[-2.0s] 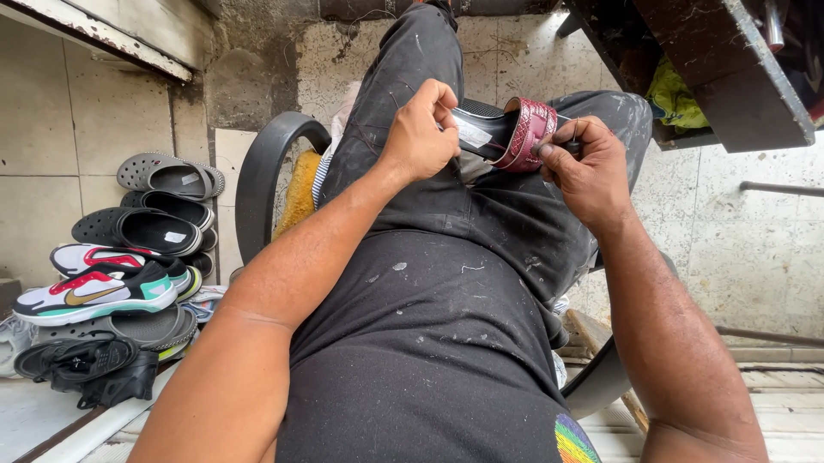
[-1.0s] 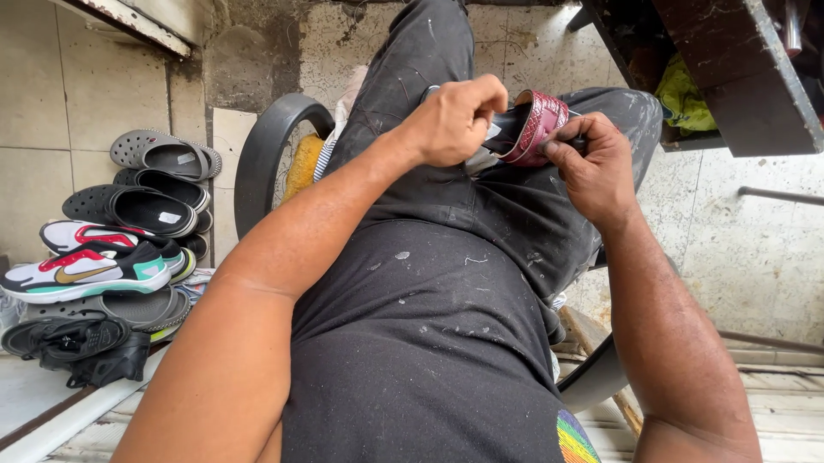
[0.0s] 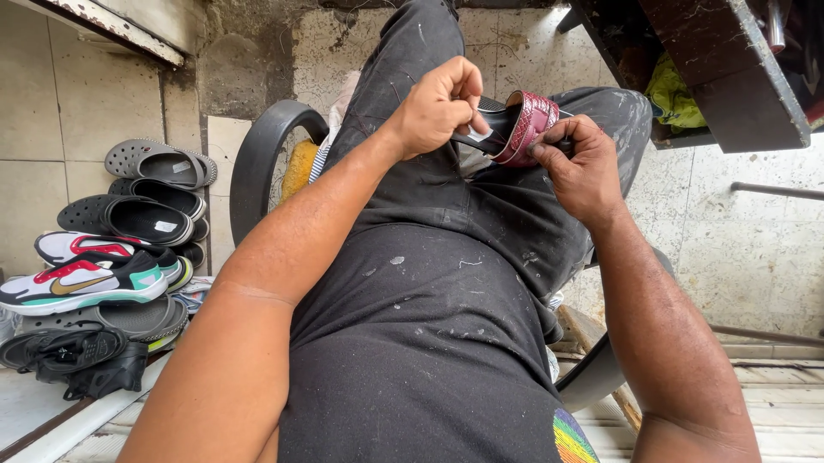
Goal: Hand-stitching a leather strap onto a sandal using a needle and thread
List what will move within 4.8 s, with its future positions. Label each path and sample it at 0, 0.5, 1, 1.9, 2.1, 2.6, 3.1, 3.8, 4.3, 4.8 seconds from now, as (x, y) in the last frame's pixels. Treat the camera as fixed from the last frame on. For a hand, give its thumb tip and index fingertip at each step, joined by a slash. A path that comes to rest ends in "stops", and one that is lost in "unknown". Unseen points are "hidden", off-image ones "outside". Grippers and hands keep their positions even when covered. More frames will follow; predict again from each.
wooden-handled stitching awl: (563, 147) (560, 148) (562, 149) (577, 141) (638, 134) (791, 190) (690, 180) (589, 170) (625, 178) (602, 178)
thin maroon thread: (487, 120) (492, 143) (493, 150) (404, 140) (381, 138) (367, 129) (367, 129) (367, 129) (367, 129) (499, 108)
left hand: (467, 112)/(475, 102) (479, 133)/(486, 139) (492, 139)/(488, 147) unknown
right hand: (538, 150)/(547, 143) (536, 152)/(546, 144) (538, 146)/(552, 141) (553, 142)/(570, 135) (609, 131)/(639, 125) (791, 175)/outside (523, 163)/(534, 162) (565, 157)/(568, 169) (598, 162)/(602, 173) (572, 165)/(582, 178)

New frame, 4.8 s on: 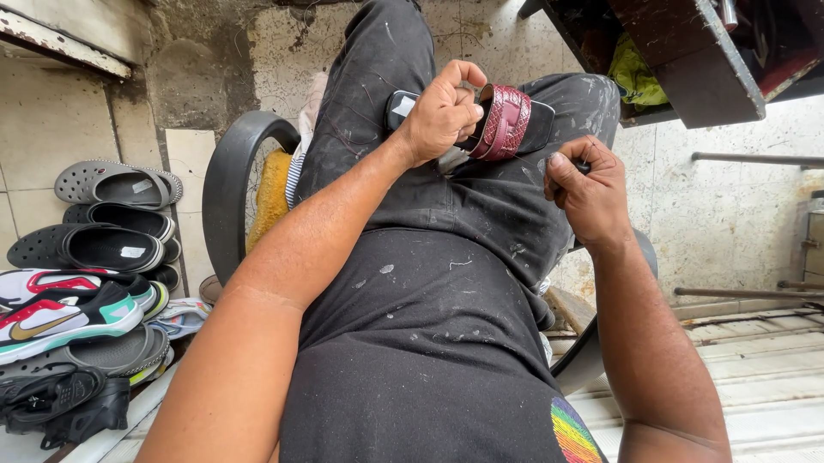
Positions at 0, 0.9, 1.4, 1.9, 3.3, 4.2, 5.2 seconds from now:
black sandal with maroon strap: (483, 121) (486, 147) (486, 147) (486, 147) (484, 123) stops
wooden-handled stitching awl: (579, 166) (605, 154) (603, 141) (569, 153) (544, 142) (521, 156) (497, 151)
thin maroon thread: (471, 103) (539, 103) (600, 102) (568, 134) (491, 144) (491, 145) (481, 143)
left hand: (476, 111)/(482, 88) (590, 146)/(601, 120) (607, 52)/(591, 68) outside/(638, 13) (479, 140)/(480, 106) (481, 141)/(479, 107) (477, 144)/(487, 108)
right hand: (549, 155)/(560, 167) (577, 174)/(587, 152) (598, 166)/(597, 140) (561, 166)/(563, 157) (542, 150)/(536, 141) (511, 164)/(502, 147) (500, 160)/(495, 151)

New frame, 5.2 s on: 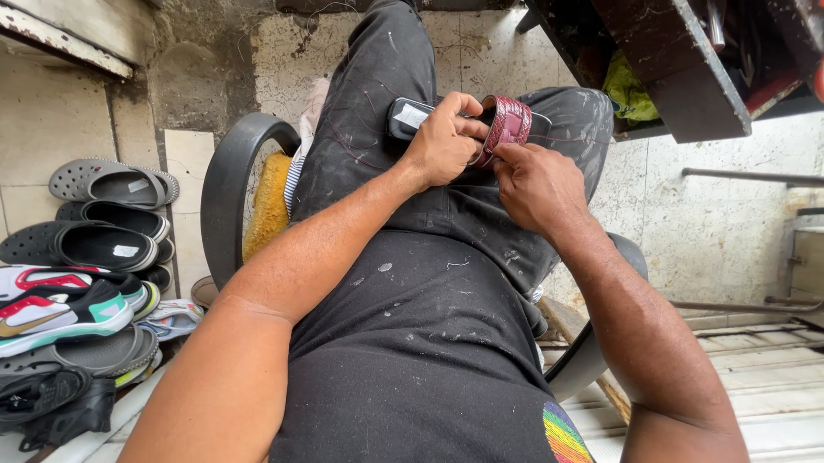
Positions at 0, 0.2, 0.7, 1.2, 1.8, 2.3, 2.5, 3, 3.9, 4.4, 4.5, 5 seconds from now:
wooden-handled stitching awl: (497, 157) hidden hidden hidden hidden (500, 159) (497, 159) (496, 163) (532, 155) (557, 150) (548, 139) (535, 138)
thin maroon thread: (482, 149) (482, 151) (481, 154) hidden hidden (483, 149) (483, 151) (486, 153) (499, 165) (460, 145) (465, 144) (453, 136)
left hand: (477, 150)/(488, 115) (474, 150)/(483, 113) (477, 157)/(478, 112) (477, 156)/(475, 112) (473, 155)/(479, 96) (473, 147)/(478, 148) (475, 147)/(481, 147) (479, 151)/(485, 150) (474, 151)/(476, 160) (418, 124)/(422, 132) (422, 128)/(424, 133) (418, 135)/(424, 124)
right hand: (499, 165)/(495, 157) (496, 167)/(495, 160) (495, 165)/(491, 161) (488, 162)/(491, 157) (493, 165)/(503, 153) (492, 164)/(498, 152) (492, 167)/(494, 152) (491, 170)/(490, 154) (559, 194)/(547, 174) (544, 159)/(545, 150) (536, 149)/(537, 140) (519, 143)/(520, 133)

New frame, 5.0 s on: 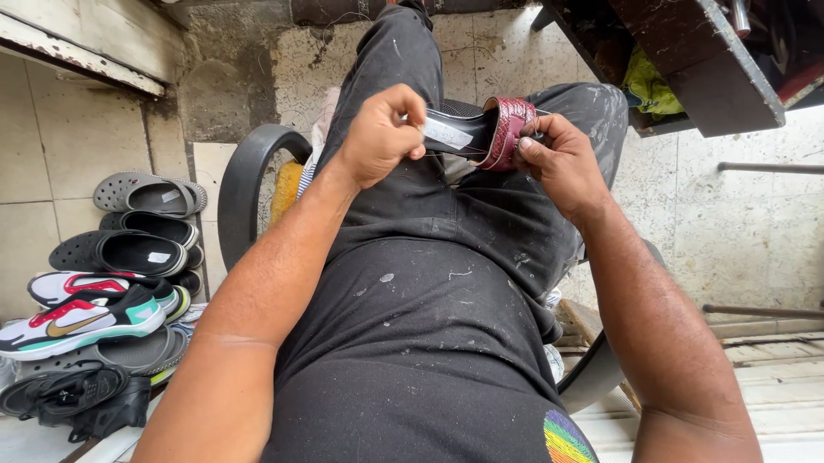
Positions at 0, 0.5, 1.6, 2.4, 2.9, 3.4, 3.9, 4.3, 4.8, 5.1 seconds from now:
black sandal with maroon strap: (480, 132) (485, 132) (456, 142) (456, 142) (456, 142) (479, 133) (468, 134) stops
wooden-handled stitching awl: (537, 138) hidden (538, 163) (523, 169) (511, 175) stops
thin maroon thread: (451, 139) (477, 126) (463, 120) (471, 120) (476, 105) (481, 113) (471, 127) (473, 121) stops
left hand: (417, 139)/(421, 128) (457, 91)/(460, 99) (458, 114)/(460, 119) (466, 119)/(469, 118) (443, 128)/(459, 119) (484, 110)/(461, 130) (471, 121)/(471, 138) (471, 121)/(470, 137) (462, 119)/(463, 139) (459, 120)/(462, 139)
right hand: (523, 143)/(523, 133) (515, 153)/(519, 144) (542, 143)/(557, 134) (470, 134)/(473, 108) (521, 18)/(546, 17) (510, 51)/(508, 46) (476, 152)/(478, 138) (477, 139)/(474, 130) (478, 140)/(477, 126) (480, 132)/(477, 128)

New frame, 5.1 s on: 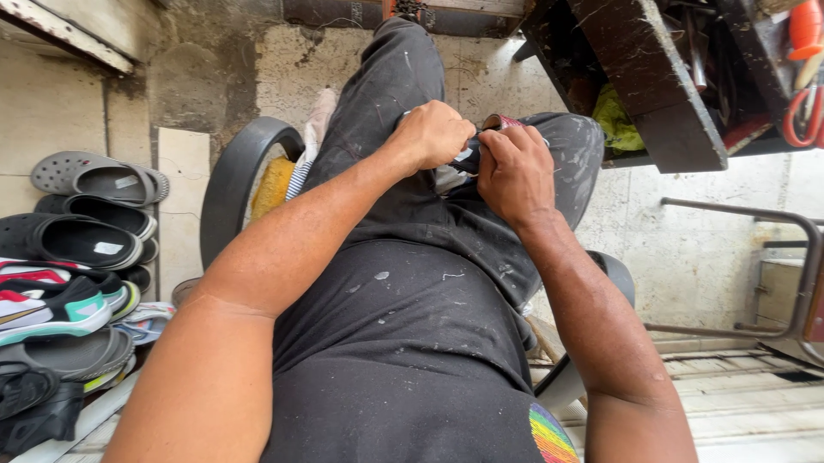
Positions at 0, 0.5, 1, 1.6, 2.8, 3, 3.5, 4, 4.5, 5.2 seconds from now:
black sandal with maroon strap: (474, 147) (485, 144) (486, 147) (482, 149) (484, 149) (488, 148) (496, 145) (505, 151) (491, 150) (489, 149)
wooden-handled stitching awl: (522, 188) (522, 188) (522, 188) (518, 195) (536, 183) (514, 183) (571, 147) (593, 154) (569, 151) (590, 145)
thin maroon thread: (476, 132) (484, 131) (487, 150) (456, 139) (449, 149) (478, 164) (485, 167) (503, 158) (486, 151) (479, 143)
left hand: (466, 133)/(467, 151) (458, 132)/(469, 156) (478, 152)/(477, 157) (428, 123)/(424, 137) (417, 126)/(418, 118) (465, 165)/(476, 144) (487, 160)/(472, 162) (504, 152)/(493, 163) (492, 143)/(481, 159) (476, 130)/(470, 147)
right hand: (484, 146)/(483, 142) (495, 164)/(485, 163) (498, 157)/(495, 154) (509, 204)/(517, 193) (506, 189)/(524, 182) (507, 192)/(509, 191) (513, 158)/(515, 163) (531, 171)/(534, 176) (515, 167)/(518, 171) (527, 151)/(533, 154)

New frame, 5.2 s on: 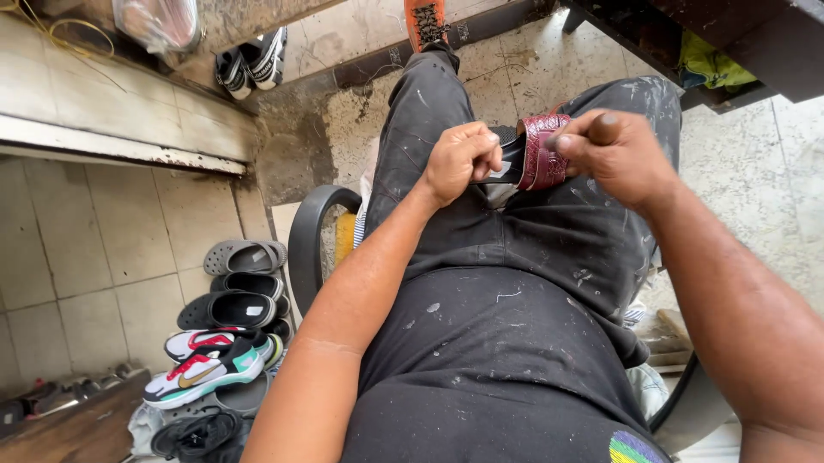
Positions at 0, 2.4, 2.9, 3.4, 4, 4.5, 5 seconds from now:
wooden-handled stitching awl: (603, 129) (663, 121) (618, 147) (618, 136) (618, 137) (612, 140) (609, 136)
thin maroon thread: (502, 152) hidden hidden hidden hidden hidden (403, 155)
right hand: (555, 146)/(564, 146) (620, 128)/(623, 113) (615, 165)/(613, 134) (610, 149)/(609, 129) (611, 148)/(610, 134) (607, 151)/(604, 134) (603, 144)/(602, 135)

